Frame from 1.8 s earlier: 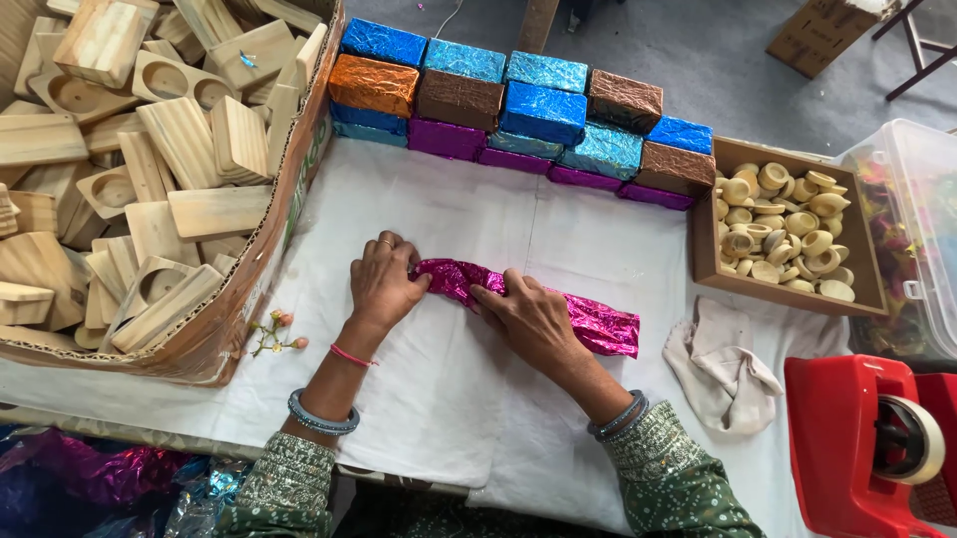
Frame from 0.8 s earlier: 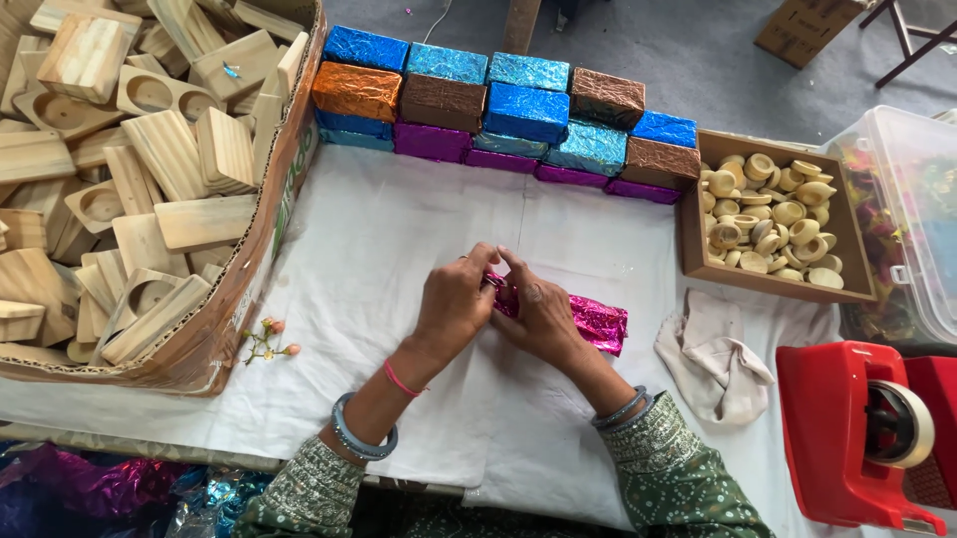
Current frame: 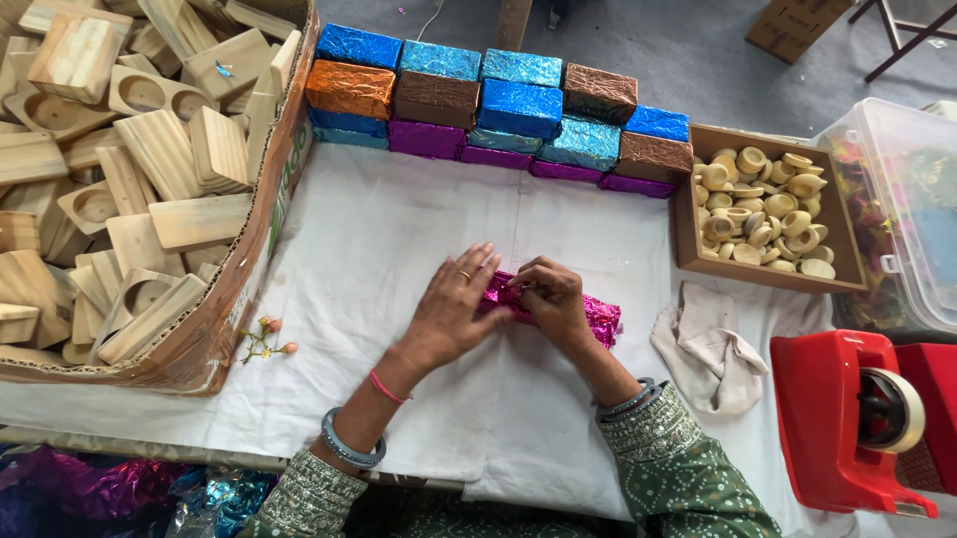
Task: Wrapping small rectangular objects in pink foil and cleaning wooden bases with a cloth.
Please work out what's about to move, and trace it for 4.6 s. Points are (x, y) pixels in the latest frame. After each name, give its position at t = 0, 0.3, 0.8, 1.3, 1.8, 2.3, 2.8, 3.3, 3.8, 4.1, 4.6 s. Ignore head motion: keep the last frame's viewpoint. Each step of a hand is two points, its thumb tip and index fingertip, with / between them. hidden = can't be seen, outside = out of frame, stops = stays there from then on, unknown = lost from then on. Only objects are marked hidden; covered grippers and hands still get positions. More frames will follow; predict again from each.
pink foil-wrapped block: (526, 302) (529, 300) (530, 301) (539, 291) (522, 286) (515, 288) stops
left hand: (512, 314)/(495, 253) (507, 322)/(502, 262) (516, 323)/(508, 261) (523, 319)/(516, 257) (516, 306)/(531, 263) (540, 313)/(535, 270) (544, 312)/(537, 284) (541, 308)/(538, 280) (543, 308)/(540, 279) (542, 306)/(539, 281) (545, 311)/(551, 264)
right hand: (527, 291)/(512, 283) (522, 292)/(511, 282) (528, 310)/(519, 293) (572, 299)/(570, 276) (549, 318)/(550, 300) (552, 305)/(557, 294) (549, 302)/(548, 263) (573, 281)/(578, 253) (584, 296)/(580, 274) (589, 299)/(580, 291) (577, 295)/(588, 288)

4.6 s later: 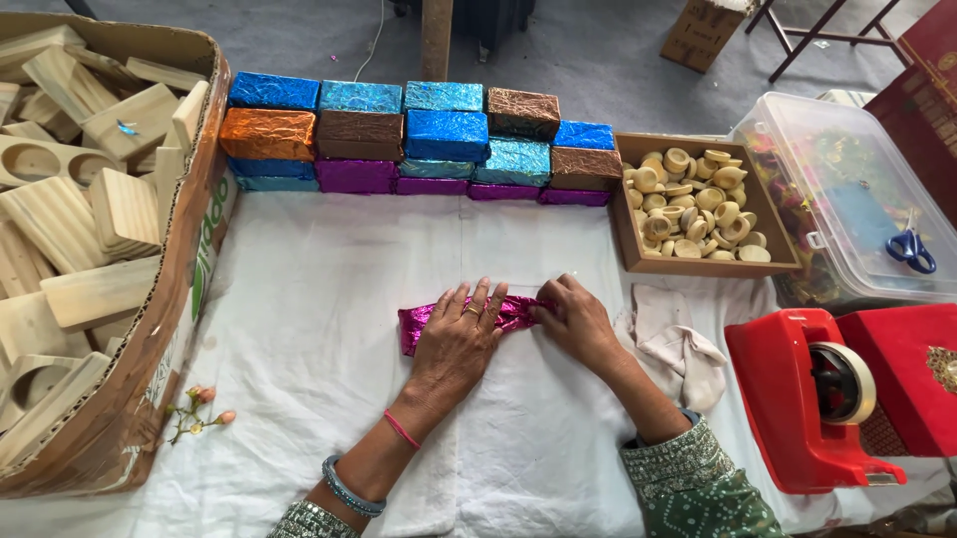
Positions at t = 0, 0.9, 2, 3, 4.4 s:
left hand: (502, 331)/(501, 282) (501, 321)/(447, 250) (450, 316)/(428, 288) (433, 309)/(432, 297) (450, 338)/(443, 311)
right hand: (533, 311)/(543, 302) (491, 312)/(483, 287) (487, 322)/(464, 297) (467, 323)/(459, 308) (477, 320)/(470, 303)

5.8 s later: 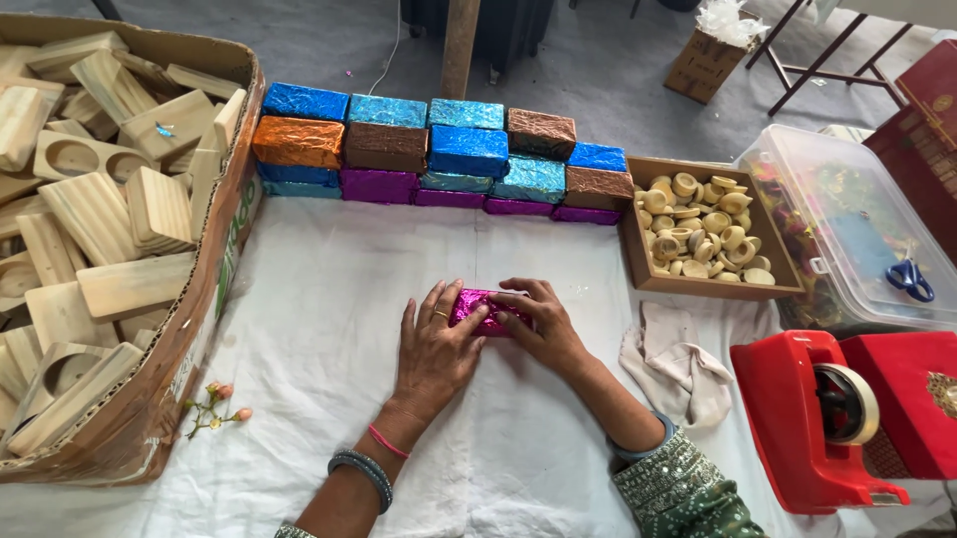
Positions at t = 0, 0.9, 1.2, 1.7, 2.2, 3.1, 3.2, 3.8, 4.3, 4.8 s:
piece of clear tape: hidden hidden hidden hidden hidden hidden hidden hidden (881, 453) (890, 477)
left hand: (483, 341)/(482, 307) (446, 312)/(425, 280) (495, 346)/(487, 306) (472, 331)/(463, 301) (496, 349)/(489, 310) (484, 353)/(481, 316) (482, 354)/(478, 319) (489, 353)/(484, 324) (484, 351)/(483, 325) (482, 349)/(483, 324)
right hand: (500, 316)/(493, 294) (499, 314)/(492, 294) (499, 317)/(491, 295) (497, 316)/(490, 295) (498, 317)/(489, 296) (549, 303)/(544, 289) (567, 341)/(563, 324) (888, 461)/(888, 456) (889, 466)/(886, 466) (922, 486)/(912, 476)

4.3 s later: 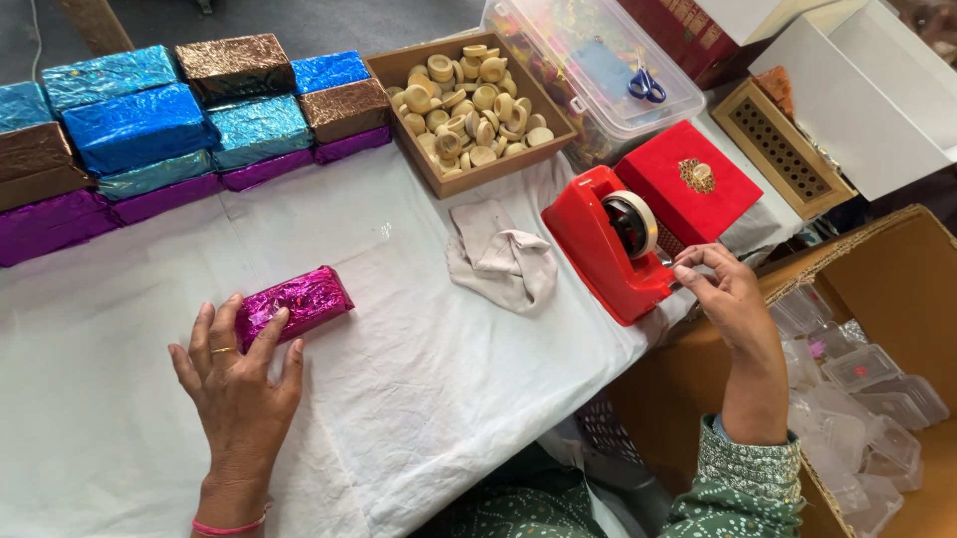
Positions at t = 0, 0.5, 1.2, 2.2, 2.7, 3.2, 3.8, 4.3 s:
pink foil-wrapped block: (295, 306) (294, 302) (293, 303) (285, 307) (282, 306) (292, 302) (293, 296) (279, 287)
piece of clear tape: (671, 265) (681, 282) (692, 298) (272, 295) (266, 291) (287, 292) hidden hidden
left hand: (301, 346)/(286, 318) (299, 345)/(286, 317) (298, 346)/(284, 314) (296, 345)/(278, 308) (295, 345)/(280, 311) (295, 340)/(281, 306) (260, 330)/(241, 313) (216, 316)/(196, 290)
right hand: (679, 272)/(677, 272) (701, 280)/(694, 274) (687, 299)/(705, 287) (276, 289)/(276, 278) (264, 290)/(267, 271) (282, 286)/(285, 236) (339, 248)/(351, 249) (326, 285)/(324, 254)

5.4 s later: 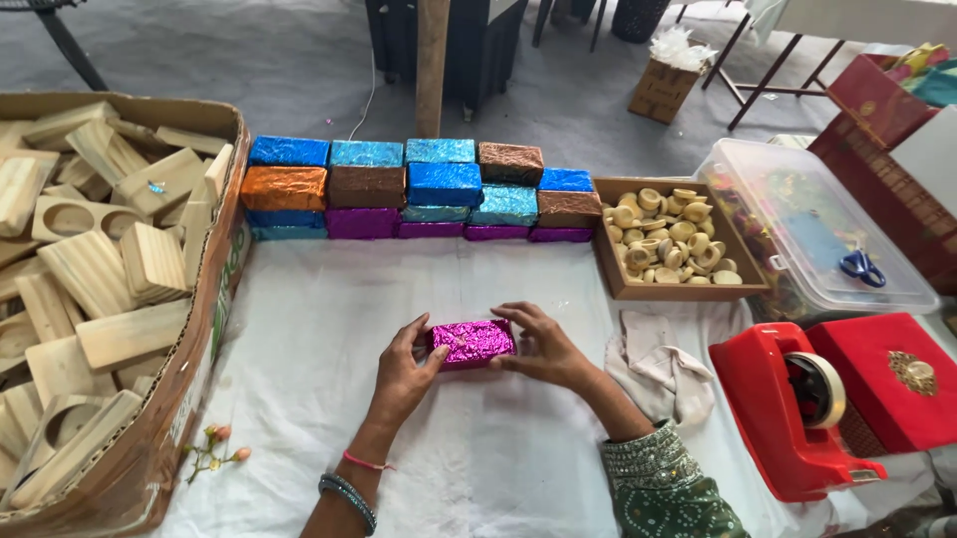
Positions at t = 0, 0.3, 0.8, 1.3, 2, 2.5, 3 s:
pink foil-wrapped block: (473, 342) (473, 344) (476, 345) (472, 344) (500, 299) (519, 188) (516, 184)
right hand: (491, 364)/(491, 308) (494, 369)/(490, 316) (496, 368)/(491, 318) (487, 369)/(482, 319) (518, 325)/(513, 280) (533, 208)/(538, 172) (523, 200)/(527, 174)

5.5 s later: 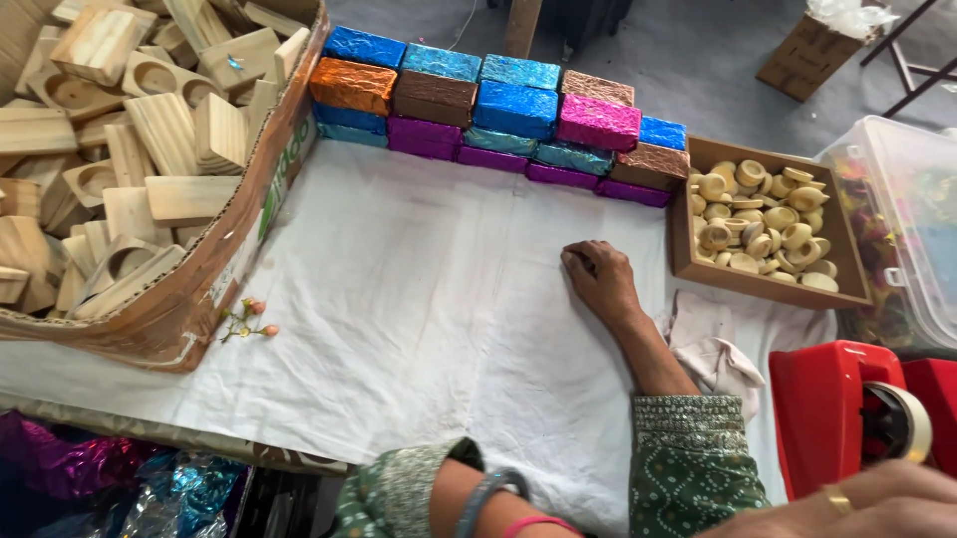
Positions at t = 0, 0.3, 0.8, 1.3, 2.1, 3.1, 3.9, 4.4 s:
off-white cleaning cloth: (715, 356) (715, 356) (725, 345) (601, 303) (524, 278) (520, 269) (574, 227) (540, 277)
plain-faced wooden base: (165, 138) (165, 138) (165, 138) (165, 138) (131, 168) (186, 67) (491, 231) (504, 236)
wooden base with two round holes: hidden hidden hidden hidden hidden hidden (547, 281) (538, 308)
left hand: outside/(891, 534) (623, 426)/(606, 318) (501, 304)/(500, 276) (498, 308)/(498, 286) (170, 125)/(144, 106) (260, 81)/outside (509, 241)/(486, 204) (487, 231)/(459, 208)
right hand: (567, 255)/(567, 250) (575, 261)/(574, 255) (690, 391)/(714, 345) (629, 303)/(622, 270) (531, 282)/(534, 257) (531, 277)/(534, 246) (582, 235)/(585, 220) (530, 294)/(545, 280)

